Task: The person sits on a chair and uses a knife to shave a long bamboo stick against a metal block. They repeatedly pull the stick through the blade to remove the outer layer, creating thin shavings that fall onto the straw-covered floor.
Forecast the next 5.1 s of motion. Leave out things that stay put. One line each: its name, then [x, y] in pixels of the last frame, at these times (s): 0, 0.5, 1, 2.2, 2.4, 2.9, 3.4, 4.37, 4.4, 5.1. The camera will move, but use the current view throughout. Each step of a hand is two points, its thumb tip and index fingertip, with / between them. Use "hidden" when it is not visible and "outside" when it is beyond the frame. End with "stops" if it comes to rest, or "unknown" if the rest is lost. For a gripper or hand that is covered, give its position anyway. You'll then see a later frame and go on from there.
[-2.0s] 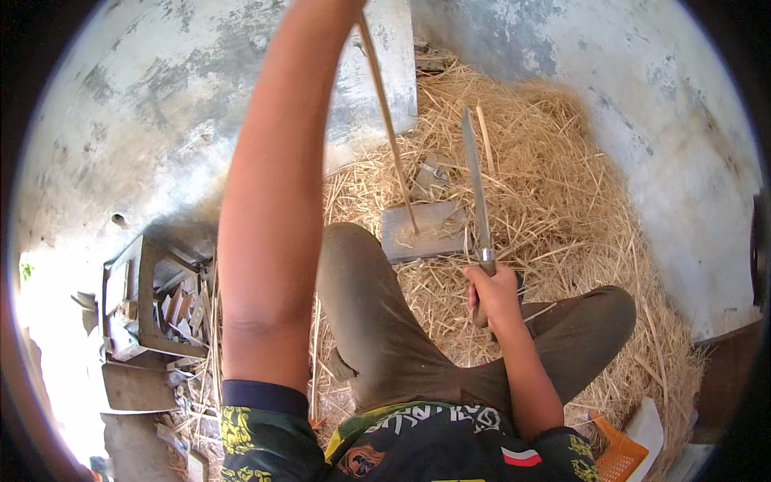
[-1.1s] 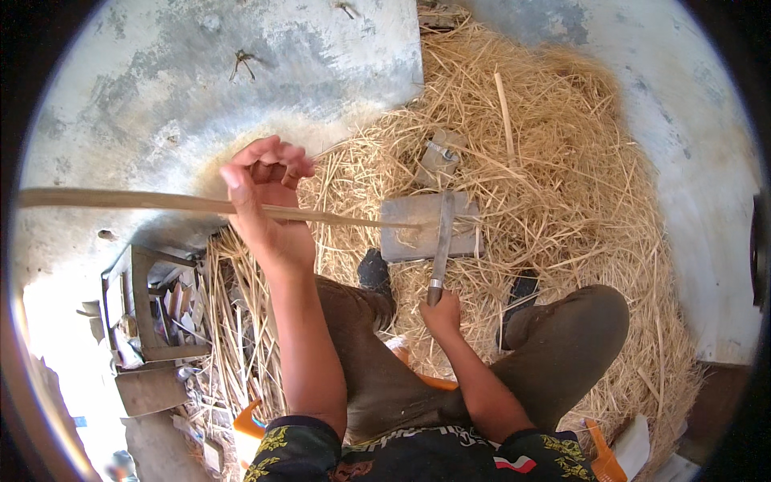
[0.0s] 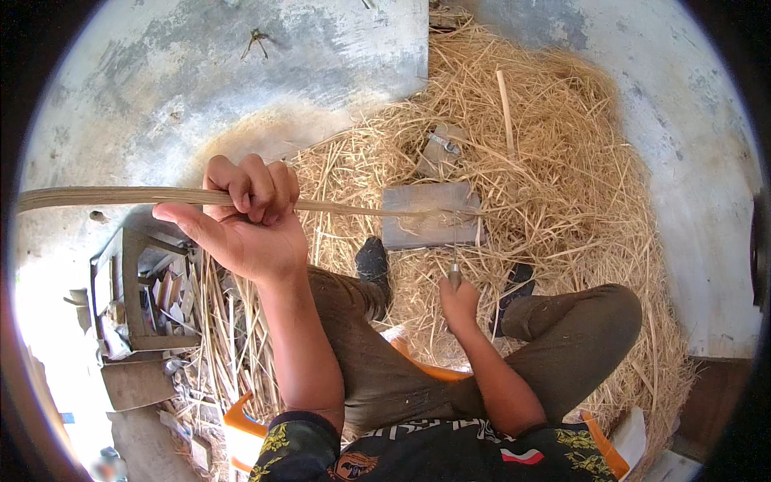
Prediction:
long bamboo stick: [306, 205] [320, 197] [324, 192] [329, 194] [341, 197] [398, 218] [398, 216] [364, 209] [363, 208] [340, 204]
long knife with wooden handle: [455, 247] [470, 168] [479, 167] [565, 118] [590, 169] [398, 211] [410, 231] [427, 233] [431, 244] [383, 213]
left hand: [149, 228]/[236, 208] [155, 209]/[258, 190] [158, 210]/[256, 192] [162, 213]/[252, 204] [164, 218]/[259, 205] [197, 238]/[311, 221] [192, 227]/[312, 217] [185, 193]/[284, 191] [184, 192]/[283, 190] [175, 190]/[267, 185]
right hand: [444, 279]/[447, 290] [486, 196]/[499, 207] [498, 188]/[510, 199] [577, 161]/[576, 178] [550, 246]/[549, 257] [408, 283]/[413, 292] [421, 279]/[426, 285] [427, 278]/[432, 278] [431, 279]/[436, 279] [415, 272]/[422, 271]

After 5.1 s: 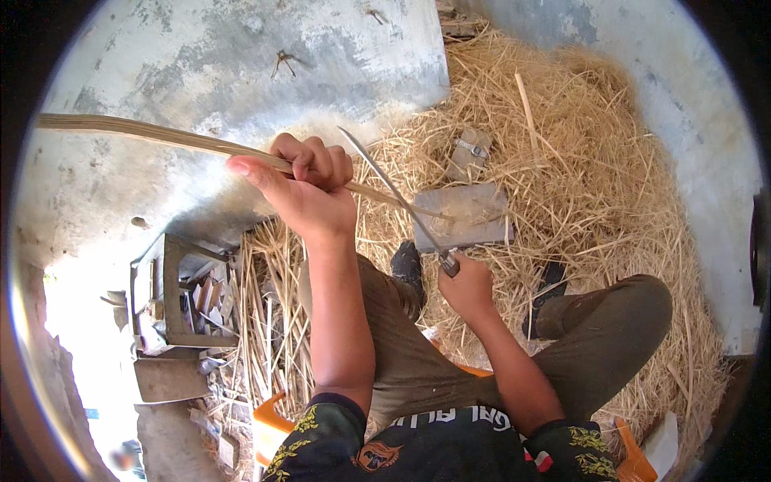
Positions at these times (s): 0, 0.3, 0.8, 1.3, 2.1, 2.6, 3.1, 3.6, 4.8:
long bamboo stick: [357, 188] [349, 180] [345, 181] [344, 180] [349, 181] [338, 183] [352, 183] [354, 184] [342, 174]
long knife with wooden handle: [412, 213] [453, 236] [457, 243] [466, 249] [463, 224] [471, 243] [463, 245] [460, 238] [473, 240]
left hand: [218, 174]/[295, 176] [216, 166]/[288, 168] [212, 166]/[287, 169] [210, 167]/[285, 167] [216, 166]/[294, 163] [210, 163]/[292, 165] [213, 159]/[300, 162] [217, 147]/[305, 159] [198, 164]/[288, 161]
right hand: [443, 269]/[451, 268] [464, 281]/[470, 282] [466, 286]/[474, 290] [473, 286]/[479, 290] [464, 262]/[471, 269] [477, 286]/[481, 292] [474, 284]/[483, 289] [472, 275]/[481, 283] [475, 277]/[482, 283]

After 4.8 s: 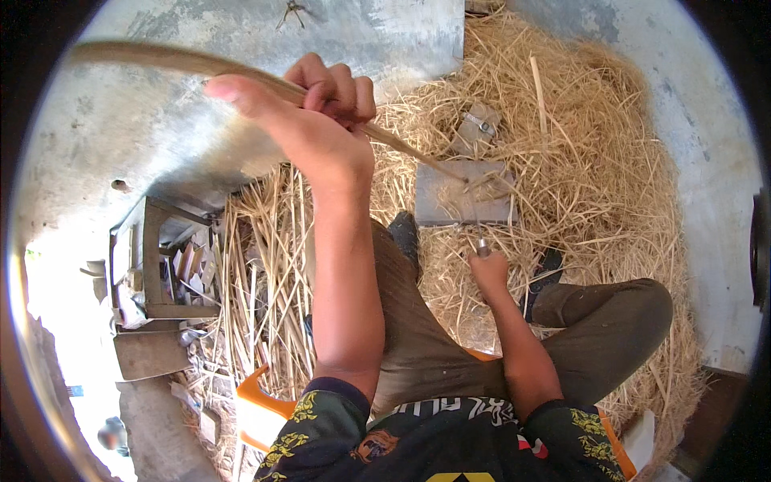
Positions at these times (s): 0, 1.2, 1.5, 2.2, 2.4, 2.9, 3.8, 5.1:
long bamboo stick: [375, 131] [403, 137] [378, 133] [373, 132] [374, 129] [394, 130] [386, 133] [389, 138]
long knife with wooden handle: [475, 217] [464, 221] [472, 202] [462, 221] [463, 224] [460, 225] [460, 178] [459, 219]
left hand: [188, 107]/[304, 111] [216, 83]/[328, 108] [206, 106]/[308, 114] [206, 96]/[304, 110] [208, 94]/[308, 108] [318, 32]/[333, 99] [323, 43]/[324, 110] [324, 49]/[322, 109]
right hand: [473, 255]/[480, 262] [466, 265]/[470, 273] [466, 243]/[471, 254] [458, 268]/[463, 275] [464, 268]/[468, 276] [466, 263]/[471, 275] [458, 232]/[462, 241] [464, 257]/[468, 265]

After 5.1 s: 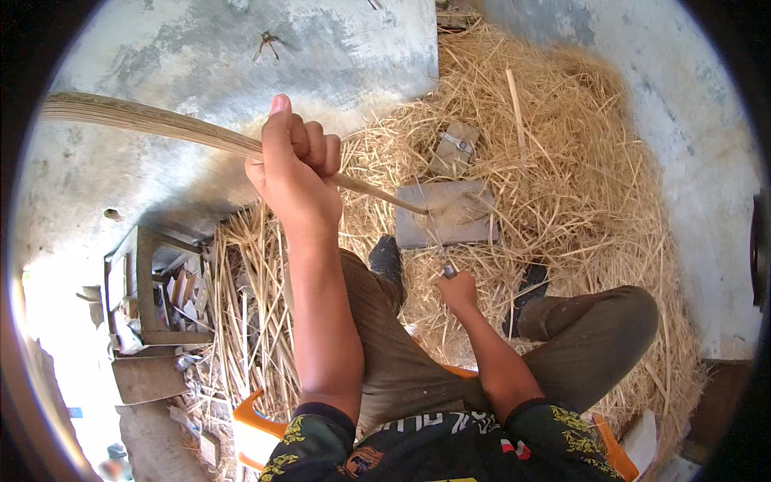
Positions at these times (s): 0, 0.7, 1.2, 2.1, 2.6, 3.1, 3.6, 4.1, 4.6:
long bamboo stick: [345, 181] [344, 176] [353, 179] [335, 178] [347, 175] [350, 172] [360, 185] [346, 187] [341, 190]
long knife with wooden handle: [438, 240] [439, 227] [445, 234] [459, 191] [449, 228] [452, 240] [454, 247] [459, 249] [500, 190]
left hand: [278, 100]/[281, 159] [282, 97]/[287, 155] [291, 95]/[295, 154] [270, 100]/[277, 157] [277, 91]/[298, 144] [281, 80]/[296, 128] [289, 76]/[307, 126] [266, 95]/[284, 139] [261, 100]/[278, 144]
right hand: [445, 277]/[450, 284] [445, 269]/[452, 276] [447, 280]/[450, 289] [453, 242]/[458, 255] [451, 274]/[454, 283] [458, 287]/[467, 293] [465, 293]/[468, 299] [466, 279]/[468, 289] [471, 252]/[473, 270]

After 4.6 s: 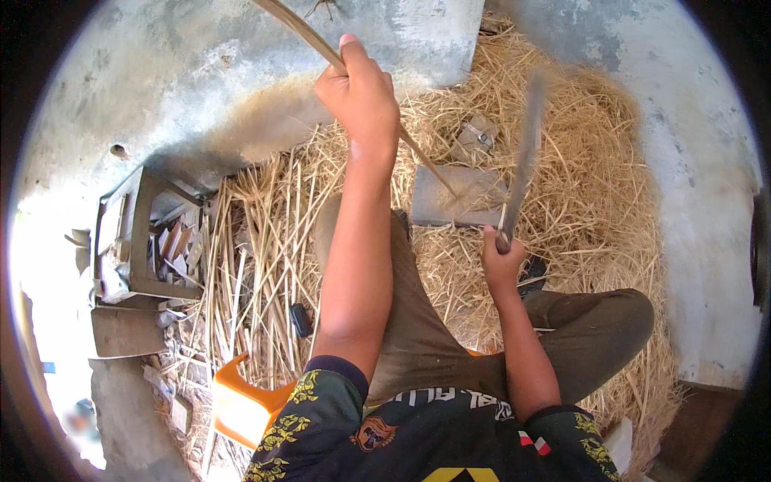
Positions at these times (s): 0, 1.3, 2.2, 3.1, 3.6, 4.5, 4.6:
long bamboo stick: [406, 136] [403, 116] [401, 116] [427, 128] [359, 33] [463, 150] [470, 153]
long knife with wooden handle: [520, 181] [486, 186] [459, 187] [462, 222] [456, 211] [478, 209] [479, 210]
left hand: [350, 38]/[358, 80] [393, 29]/[369, 67] [395, 26]/[377, 59] [356, 26]/[391, 73] [370, 33]/[400, 79] [389, 41]/[422, 91] [396, 45]/[424, 93]
right hand: [486, 233]/[485, 252] [458, 240]/[458, 249] [460, 243]/[465, 254] [453, 251]/[456, 265] [456, 254]/[464, 264] [481, 245]/[487, 256] [479, 245]/[486, 254]

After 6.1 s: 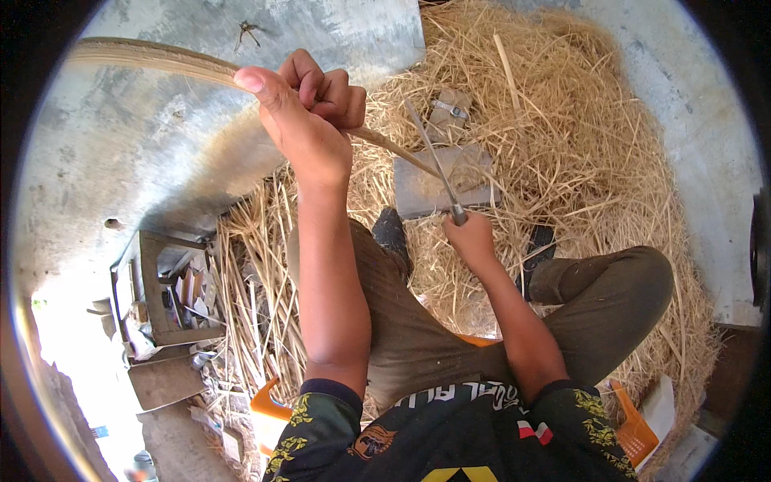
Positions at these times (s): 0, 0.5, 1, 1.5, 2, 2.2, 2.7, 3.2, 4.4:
long bamboo stick: [365, 134] [369, 139] [381, 143] [362, 137] [352, 133] [353, 132] [375, 142] [367, 143] [384, 130]
long knife with wooden handle: [441, 172] [434, 176] [426, 165] [452, 192] [456, 199] [456, 199] [429, 173] [443, 189] [415, 153]
left hand: [219, 84]/[302, 104] [226, 83]/[310, 105] [207, 106]/[311, 112] [200, 107]/[294, 113] [198, 102]/[285, 111] [201, 96]/[287, 110] [222, 91]/[303, 116] [225, 95]/[299, 117] [234, 83]/[314, 115]
right hand: [446, 221]/[455, 229] [447, 227]/[453, 232] [442, 220]/[451, 224] [456, 236]/[461, 244] [460, 244]/[463, 252] [461, 242]/[465, 250] [442, 224]/[447, 229] [449, 228]/[457, 230] [436, 219]/[442, 225]

